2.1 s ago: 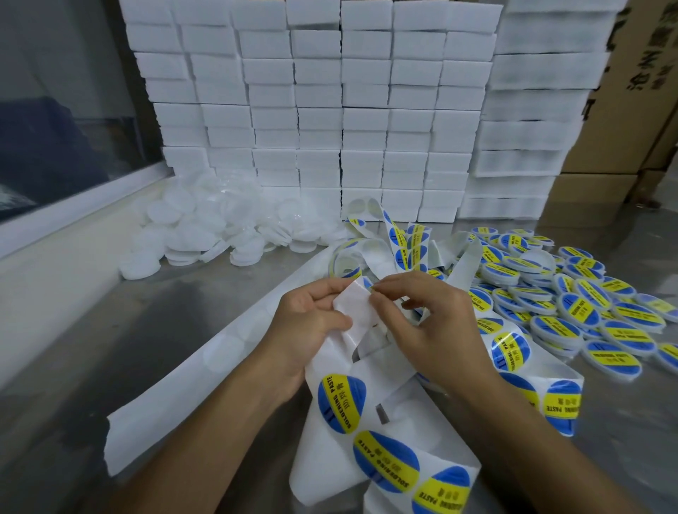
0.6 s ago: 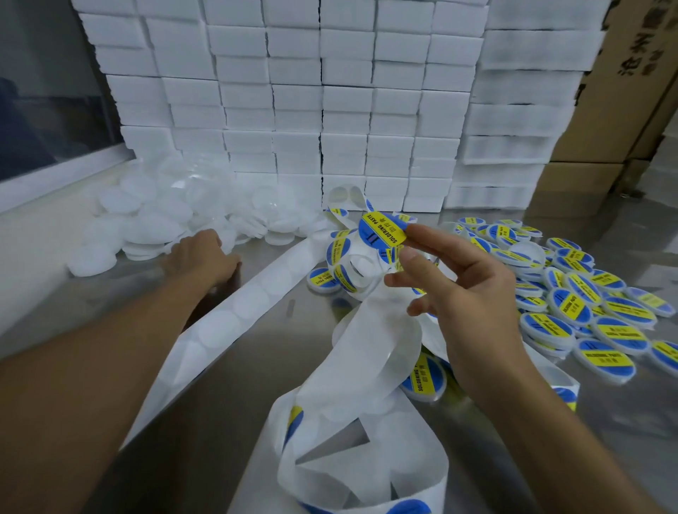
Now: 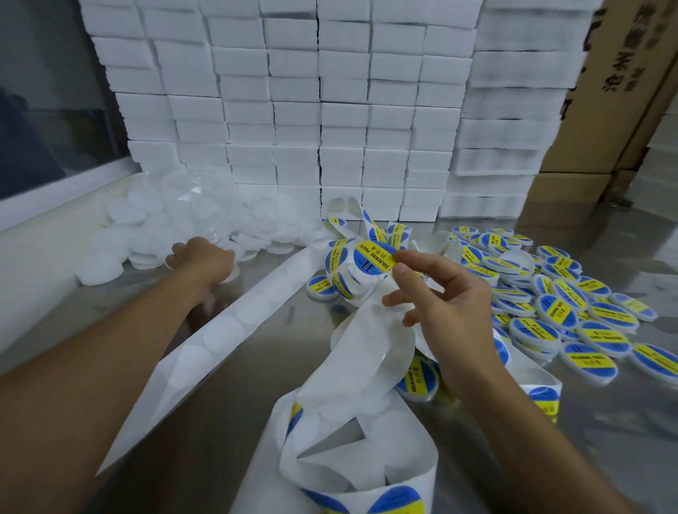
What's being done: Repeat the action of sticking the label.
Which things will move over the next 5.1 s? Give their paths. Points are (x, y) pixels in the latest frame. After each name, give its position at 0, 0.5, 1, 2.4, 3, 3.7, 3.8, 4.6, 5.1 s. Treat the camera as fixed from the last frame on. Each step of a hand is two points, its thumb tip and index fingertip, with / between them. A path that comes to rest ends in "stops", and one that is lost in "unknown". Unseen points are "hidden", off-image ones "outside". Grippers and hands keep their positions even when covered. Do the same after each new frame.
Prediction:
round blue and yellow label: (375, 258) (367, 262) (367, 263) (382, 264) (349, 285) (345, 290) (345, 291) (356, 289) (358, 288)
round translucent plastic lid: (229, 272) (268, 263) (338, 284) (335, 281) (345, 289) (344, 290) (344, 291) (355, 289) (358, 288)
left hand: (226, 253)/(202, 256) (252, 246)/(267, 263) (307, 266)/(335, 274) (320, 292)/(329, 289) (330, 295)/(338, 290) (331, 294)/(333, 288) (331, 294)/(329, 289) (343, 300)/(339, 288) (340, 298)/(342, 288)
right hand: (396, 266)/(395, 253) (382, 272)/(381, 262) (365, 283)/(365, 288) (399, 263)/(398, 262) (369, 282)/(372, 278) (363, 288)/(367, 282) (362, 289)/(364, 283) (370, 284)/(370, 281) (362, 287)/(368, 278)

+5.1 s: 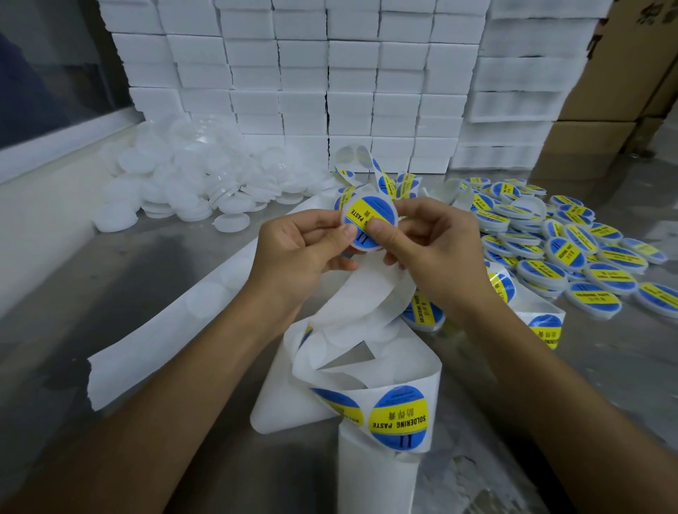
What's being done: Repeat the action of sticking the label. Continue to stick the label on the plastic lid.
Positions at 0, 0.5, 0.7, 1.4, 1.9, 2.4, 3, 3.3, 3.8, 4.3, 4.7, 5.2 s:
white backing strip of labels: (360, 316) (368, 382) (385, 347) (327, 299) (338, 257) (359, 262) (347, 265) (345, 263) (372, 253) (361, 315) (330, 273) (349, 242)
round blue and yellow label: (370, 221) (456, 197) (508, 200) hidden hidden hidden hidden hidden hidden hidden hidden hidden
round translucent plastic lid: (370, 221) (456, 199) (508, 202) hidden hidden hidden hidden hidden hidden hidden hidden hidden
round blue and yellow label: hidden hidden hidden hidden hidden hidden hidden hidden (379, 169) (352, 224) (332, 263) (361, 202)
left hand: (352, 231)/(354, 221) (436, 358)/(404, 322) (415, 382)/(392, 323) (310, 267)/(306, 272) (293, 181)/(284, 218) (362, 341)/(359, 318) (306, 281)/(319, 251) (326, 244)/(315, 216) (343, 257)/(348, 243) (396, 289)/(392, 242) (331, 216)/(344, 219) (353, 242)/(353, 233)
right hand: (374, 220)/(379, 214) (476, 186)/(479, 177) (512, 207)/(537, 193) (334, 354)/(314, 271) (364, 254)/(370, 250) (400, 232)/(394, 230) (414, 224)/(443, 196) (384, 209)/(391, 247) (380, 244)/(389, 214) (375, 216)/(362, 222) (356, 237)/(374, 221) (358, 247)/(362, 201)

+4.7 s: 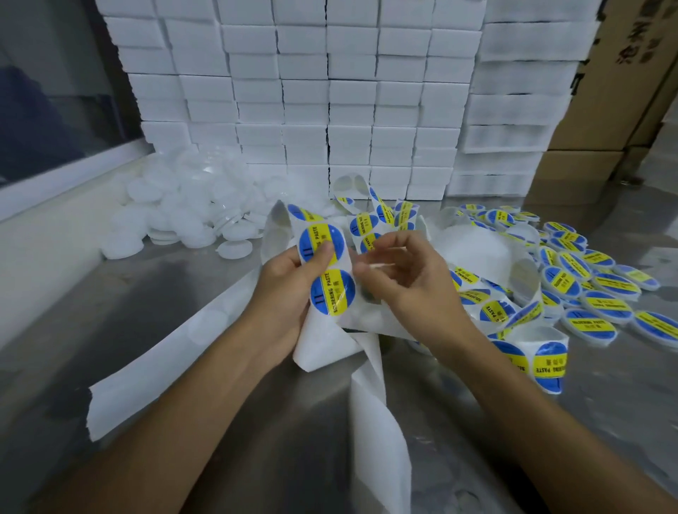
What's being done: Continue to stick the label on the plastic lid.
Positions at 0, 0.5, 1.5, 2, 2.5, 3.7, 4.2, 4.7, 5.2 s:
white backing strip of labels: (331, 302) (348, 272) (357, 288) (344, 316) (377, 316) stops
round blue and yellow label: (333, 291) (360, 234) (379, 252) (384, 239) (388, 225) (402, 198) (392, 217) (362, 242) (360, 245)
round translucent plastic lid: (234, 250) (234, 250) (234, 250) (234, 250) (243, 247) (364, 244) (350, 245) (357, 248) (357, 247)
left hand: (331, 247)/(344, 249) (352, 272)/(353, 262) (352, 269)/(359, 284) (331, 277)/(317, 272) (230, 240)/(229, 231) (333, 230)/(342, 240) (337, 259)/(331, 250) (345, 257)/(339, 250) (343, 257)/(339, 248)
right hand: (356, 267)/(373, 251) (358, 277)/(361, 232) (395, 252)/(391, 261) (406, 241)/(400, 243) (394, 249)/(406, 226) (383, 242)/(408, 212) (403, 230)/(402, 231) (380, 246)/(378, 258) (376, 249)/(380, 263)

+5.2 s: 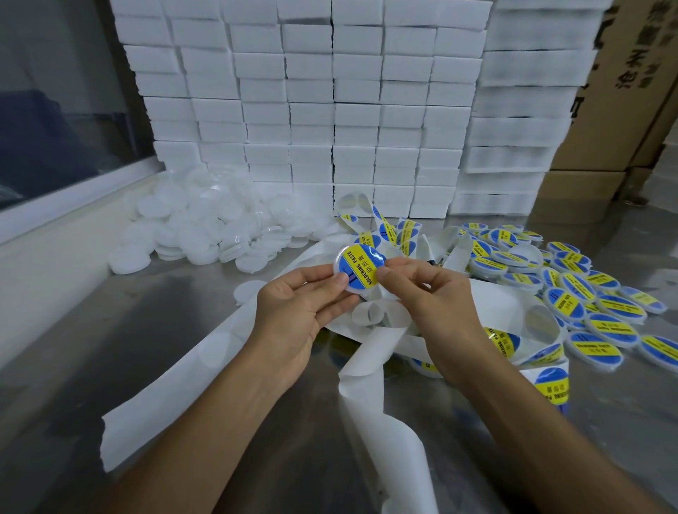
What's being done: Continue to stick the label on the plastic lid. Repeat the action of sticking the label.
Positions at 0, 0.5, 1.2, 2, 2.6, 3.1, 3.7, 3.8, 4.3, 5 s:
white backing strip of labels: (376, 341) (376, 341) (376, 341) (376, 341) (376, 341) (376, 341) (376, 341) (376, 341) (376, 341) (454, 332)
round blue and yellow label: (362, 266) (362, 269) (370, 274) (371, 272) (380, 278) (369, 279) (361, 280) (363, 277) (397, 256) (512, 260)
round translucent plastic lid: (359, 268) (361, 271) (370, 274) (371, 273) (378, 278) (369, 279) (361, 281) (363, 278) (397, 257) (512, 262)
left hand: (345, 278)/(341, 268) (349, 279)/(339, 271) (357, 285)/(347, 271) (351, 282)/(357, 256) (364, 291)/(369, 261) (351, 277)/(359, 260) (351, 280)/(346, 261) (353, 278)/(347, 261) (388, 285)/(373, 285) (465, 408)/(510, 343)
right hand: (378, 269)/(382, 284) (377, 272)/(378, 285) (378, 272)/(378, 281) (374, 269)/(383, 254) (378, 263)/(387, 266) (374, 284)/(376, 254) (371, 285)/(374, 256) (361, 296)/(368, 248) (380, 270)/(399, 233) (488, 272)/(500, 275)

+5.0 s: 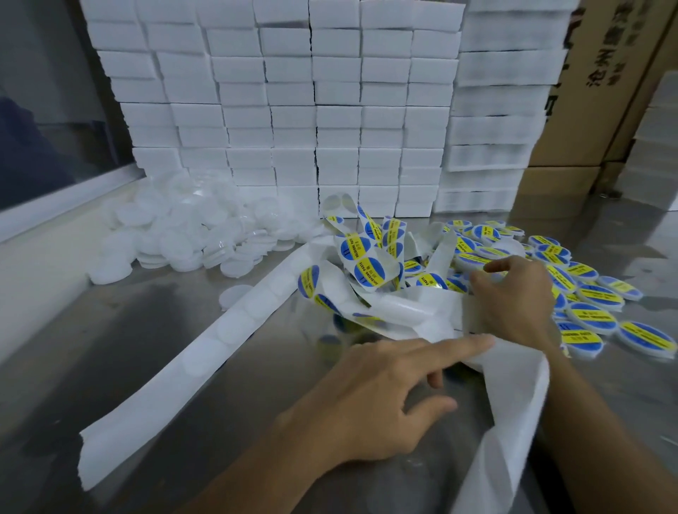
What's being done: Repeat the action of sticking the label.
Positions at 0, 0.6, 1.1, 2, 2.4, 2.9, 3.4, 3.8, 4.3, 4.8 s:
white backing strip of labels: (434, 323) (387, 313) (368, 305) (335, 300) (334, 306) (326, 323) (352, 307) (335, 318) (337, 327) (334, 338)
round blue and yellow label: hidden hidden hidden hidden (415, 279) (327, 282) (354, 264) (331, 269) (328, 274) (334, 275)
left hand: (452, 400)/(492, 333) (383, 337)/(376, 306) (366, 313)/(366, 293) (339, 302)/(355, 293) (343, 279)/(349, 283) (349, 313)/(350, 321) (343, 283)/(357, 281) (330, 278)/(341, 288) (332, 288)/(330, 311) (342, 294)/(345, 314)
right hand: (471, 266)/(484, 270) (387, 279)/(404, 295) (381, 297)/(393, 298) (357, 279)/(351, 284) (348, 288)/(351, 274) (340, 289)/(352, 282) (350, 276)/(352, 255) (346, 288)/(344, 280) (348, 290)/(349, 295) (346, 294)/(346, 293)

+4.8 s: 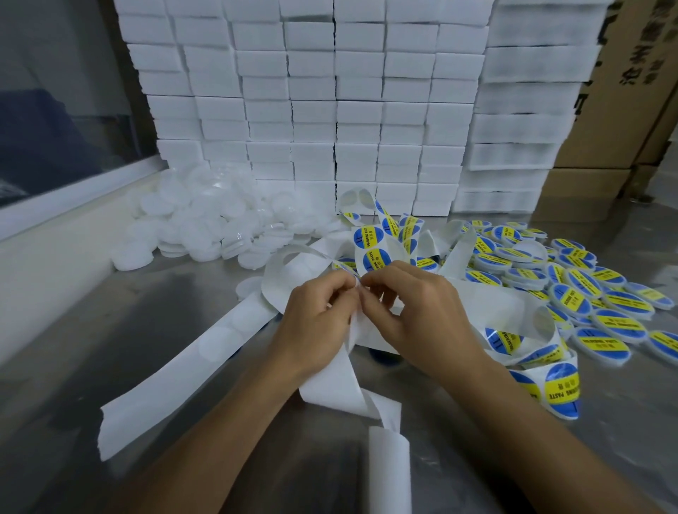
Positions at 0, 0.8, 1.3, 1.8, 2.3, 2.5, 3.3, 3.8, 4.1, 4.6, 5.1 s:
round blue and yellow label: (352, 269) (370, 278) (400, 240) (379, 241) (397, 238) (395, 233) (389, 222) (369, 250) (363, 259) (361, 260) (372, 264)
round translucent plastic lid: (251, 287) (251, 287) (255, 289) (258, 291) (303, 254) (344, 260) (367, 262) (359, 262) (361, 261) (359, 261) (372, 264)
left hand: (359, 288)/(362, 308) (350, 290)/(363, 289) (269, 256)/(277, 253) (263, 292)/(255, 282) (316, 269)/(293, 235) (357, 281)/(336, 239) (350, 271)/(346, 251) (342, 271)/(337, 254) (344, 269)/(339, 253) (345, 269)/(338, 257) (357, 277)/(353, 256)
right hand: (363, 288)/(363, 288) (385, 275)/(383, 279) (420, 245)/(415, 247) (403, 250)/(399, 244) (406, 247)/(411, 243) (406, 244)/(412, 243) (384, 260)/(400, 237) (387, 253)/(386, 257) (384, 258)/(383, 260) (383, 263)/(381, 262) (386, 259)/(387, 269)

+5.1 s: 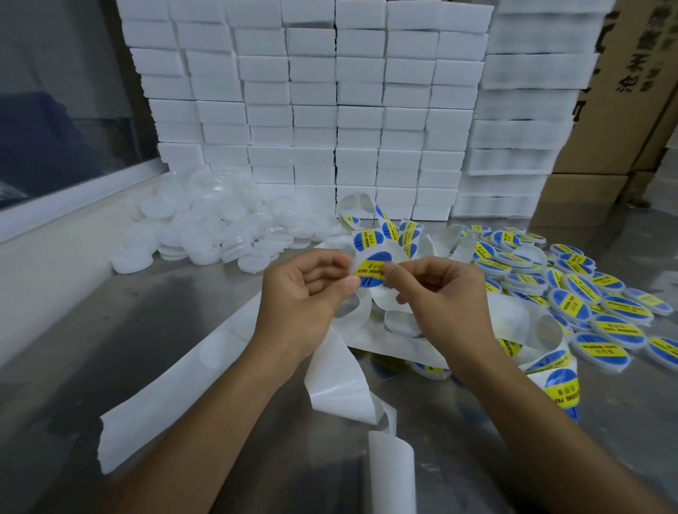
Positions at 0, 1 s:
round blue and yellow label: (373, 269) (386, 286)
round translucent plastic lid: (373, 269) (385, 287)
left hand: (358, 282)/(354, 261) (377, 290)/(381, 264)

